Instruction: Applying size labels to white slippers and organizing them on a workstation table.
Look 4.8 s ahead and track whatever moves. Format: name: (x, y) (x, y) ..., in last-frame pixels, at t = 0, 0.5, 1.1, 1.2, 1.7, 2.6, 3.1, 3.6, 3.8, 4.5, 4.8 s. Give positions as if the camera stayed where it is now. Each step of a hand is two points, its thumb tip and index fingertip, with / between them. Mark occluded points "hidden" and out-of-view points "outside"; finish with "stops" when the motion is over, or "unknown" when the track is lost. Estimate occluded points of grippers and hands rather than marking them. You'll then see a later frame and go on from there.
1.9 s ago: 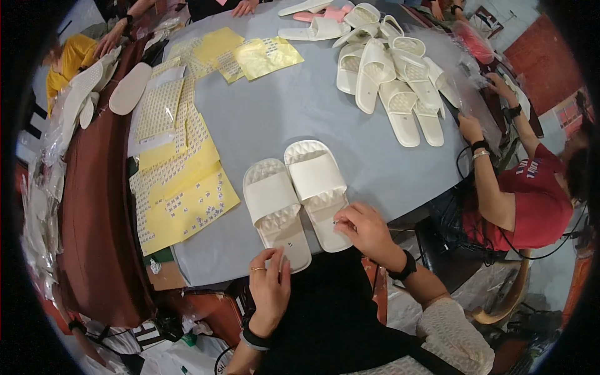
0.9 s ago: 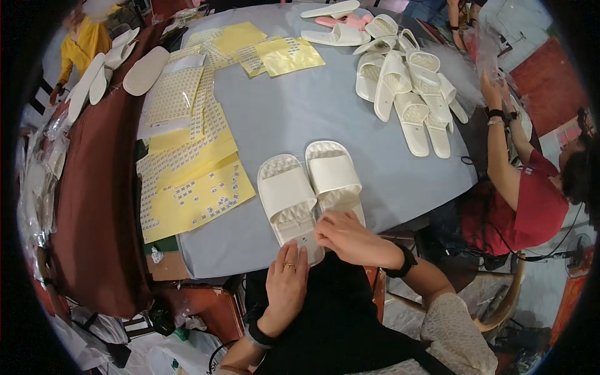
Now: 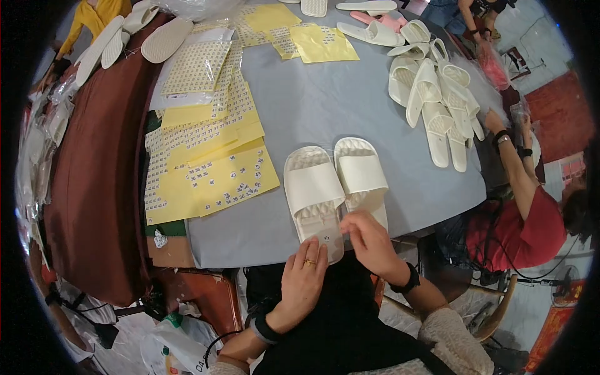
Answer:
left hand: (324, 265)/(324, 244) (331, 263)/(326, 237) (314, 260)/(311, 233) (298, 253)/(292, 229) (247, 222)/(220, 202) stops
right hand: (351, 231)/(347, 226) (358, 244)/(365, 215) (381, 238)/(383, 216) (391, 232)/(390, 218) (227, 178)/(227, 174) (222, 178)/(218, 172) (228, 179)/(223, 173) (226, 179)/(228, 173) (227, 179)/(228, 173) (229, 166)/(229, 162) (243, 168)/(241, 166)

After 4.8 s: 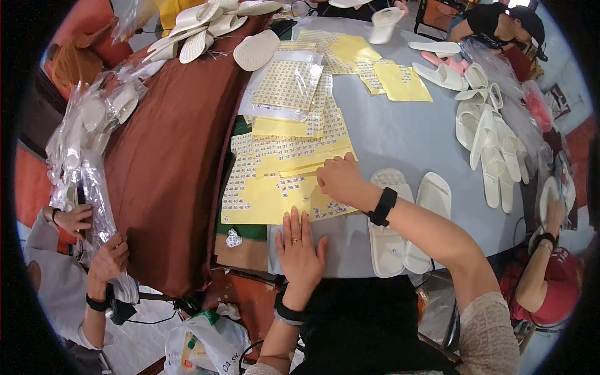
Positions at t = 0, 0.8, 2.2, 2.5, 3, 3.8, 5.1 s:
yellow size-sticker sheet with bare edge: (306, 152) (306, 152) (310, 142) (305, 141) (323, 141) (332, 138) (317, 146)
yellow size-sticker sheet with dense labels: (243, 172) hidden (245, 167) (244, 164) (251, 169) (259, 160) (252, 162)
left hand: (323, 239)/(304, 215) (315, 240)/(296, 218) (242, 124)/(235, 125) (236, 121)/(234, 118) (243, 140)/(248, 126) (279, 189)/(269, 161) (267, 190)/(258, 164)
right hand: (327, 187)/(325, 185) (330, 199)/(333, 198) (314, 169)/(316, 166) (319, 176)/(314, 167) (264, 160)/(261, 160) (285, 144)/(281, 145) (335, 164)/(338, 161)

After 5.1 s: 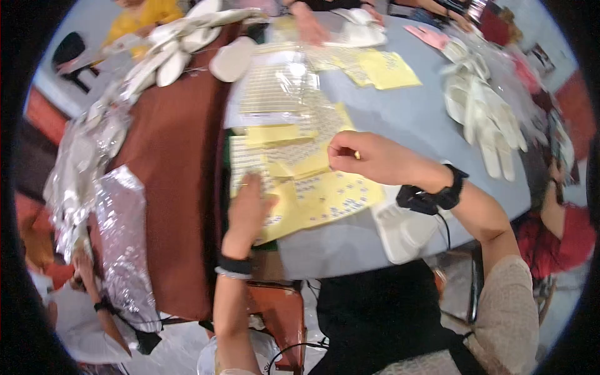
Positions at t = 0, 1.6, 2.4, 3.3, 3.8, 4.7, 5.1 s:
white slipper, left foot: (394, 222) (394, 222) (394, 222) (482, 143) (485, 129) (491, 119) (491, 119)
white slipper, right foot: (422, 220) (444, 193) (456, 191) (509, 141) (503, 119) stops
white slipper, left foot: hidden hidden hidden hidden (123, 71) (150, 74) (151, 67)
white slipper, right foot: hidden hidden hidden hidden (173, 67) (173, 67) (220, 65)
left hand: (270, 199)/(256, 174) (431, 246)/(430, 226) (392, 256)/(378, 231) (352, 251)/(335, 227) (272, 176)/(243, 145) (174, 80)/(166, 79) (149, 65)/(147, 66)
right hand: (335, 163)/(337, 160) (444, 209)/(443, 204) (436, 231)/(433, 222) (487, 157)/(492, 140) (490, 113)/(490, 105) (479, 195)/(467, 171) (477, 201)/(465, 179)

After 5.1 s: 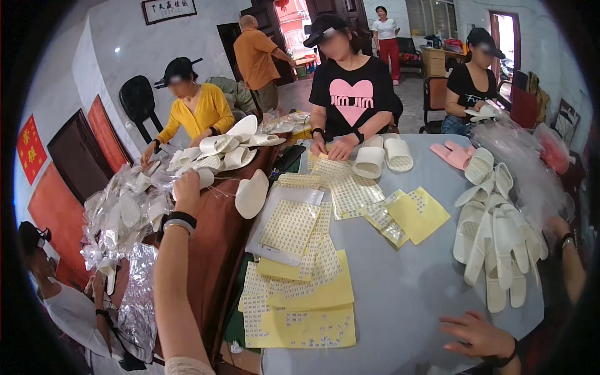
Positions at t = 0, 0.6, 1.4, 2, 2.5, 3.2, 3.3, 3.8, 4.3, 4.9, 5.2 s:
white slipper, left foot: (194, 178) (224, 223) hidden (376, 372) (374, 372) (378, 352) (377, 350) stops
white slipper, right foot: (250, 193) outside outside outside (426, 356) (417, 351) (417, 351) (418, 349) (425, 348) (426, 343) (426, 343)
left hand: (192, 177)/(191, 178) (123, 225)/(117, 166) outside (373, 322)/(382, 310) (349, 363)/(350, 348) outside/(363, 365) outside/(365, 368) outside/(372, 374) outside stops
right hand: (444, 352)/(440, 331) outside/(397, 361) outside/(356, 374) (475, 374)/(437, 374) (444, 364)/(453, 343) (436, 358)/(444, 343) (435, 367)/(438, 359) outside/(419, 373) outside/(422, 374) outside/(389, 371) (384, 374)/(388, 371)

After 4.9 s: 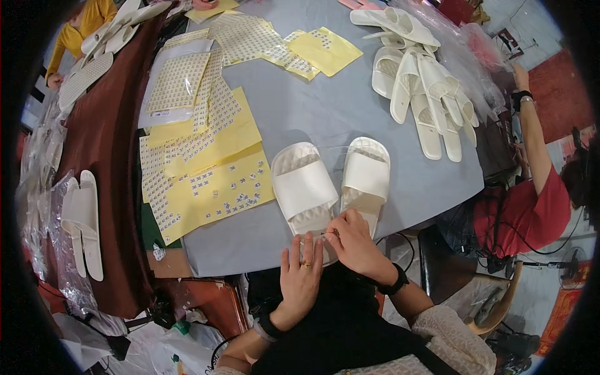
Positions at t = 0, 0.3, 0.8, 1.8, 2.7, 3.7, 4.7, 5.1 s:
white slipper, left foot: (305, 199) (305, 197) (304, 197) (409, 185) (402, 95) stops
white slipper, right foot: (365, 187) (365, 187) (365, 187) (410, 172) (410, 97) stops
white slipper, left foot: (73, 225) (73, 225) (73, 225) (73, 225) (53, 204) (318, 199) (310, 192) (310, 193)
white slipper, right foot: (89, 223) (89, 223) (89, 223) (87, 224) (83, 188) (364, 190) stops
left hand: (313, 266)/(319, 240) (316, 265)/(319, 240) (321, 262)/(319, 239) (113, 228)/(96, 228) (63, 202)/(58, 196) (313, 245)/(312, 229) (323, 256)/(320, 231) (323, 257)/(319, 235)
right hand: (330, 236)/(331, 230) (328, 234)/(331, 229) (344, 227)/(342, 221) (422, 206)/(409, 184) (417, 197)/(410, 166) (392, 208)/(397, 194) (378, 225)/(381, 223) (355, 234)/(356, 228)

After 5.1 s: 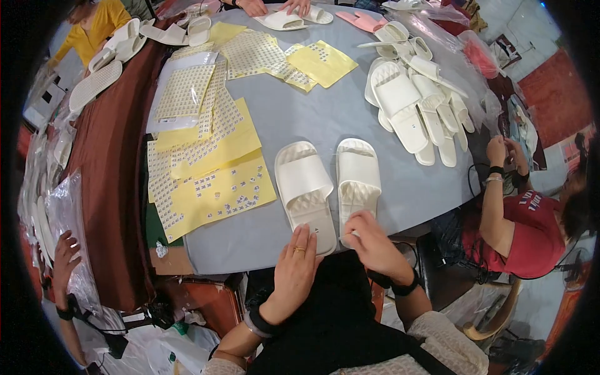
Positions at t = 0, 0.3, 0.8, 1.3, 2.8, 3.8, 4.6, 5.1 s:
white slipper, left foot: (305, 195) (304, 193) (305, 193) (304, 192) (393, 120) (379, 124) stops
white slipper, right foot: (358, 189) (358, 187) (358, 187) (358, 187) (418, 105) (414, 126) stops
clear plastic bag: (71, 239) (71, 239) (71, 239) (71, 239) (71, 243) (212, 47) (448, 38) (465, 81)
left hand: (318, 258)/(314, 236) (316, 257)/(313, 236) (318, 259)/(315, 235) (317, 257)/(315, 235) (90, 213)/(64, 206) (189, 160)/(203, 118) (162, 173)/(156, 146) (105, 157)/(97, 156)
right hand: (348, 235)/(350, 229) (322, 230)/(324, 224) (328, 224)/(328, 219) (336, 235)/(331, 230) (438, 110)/(437, 100) (357, 33)/(286, 43) (475, 98)/(475, 88) (470, 134)/(476, 130)

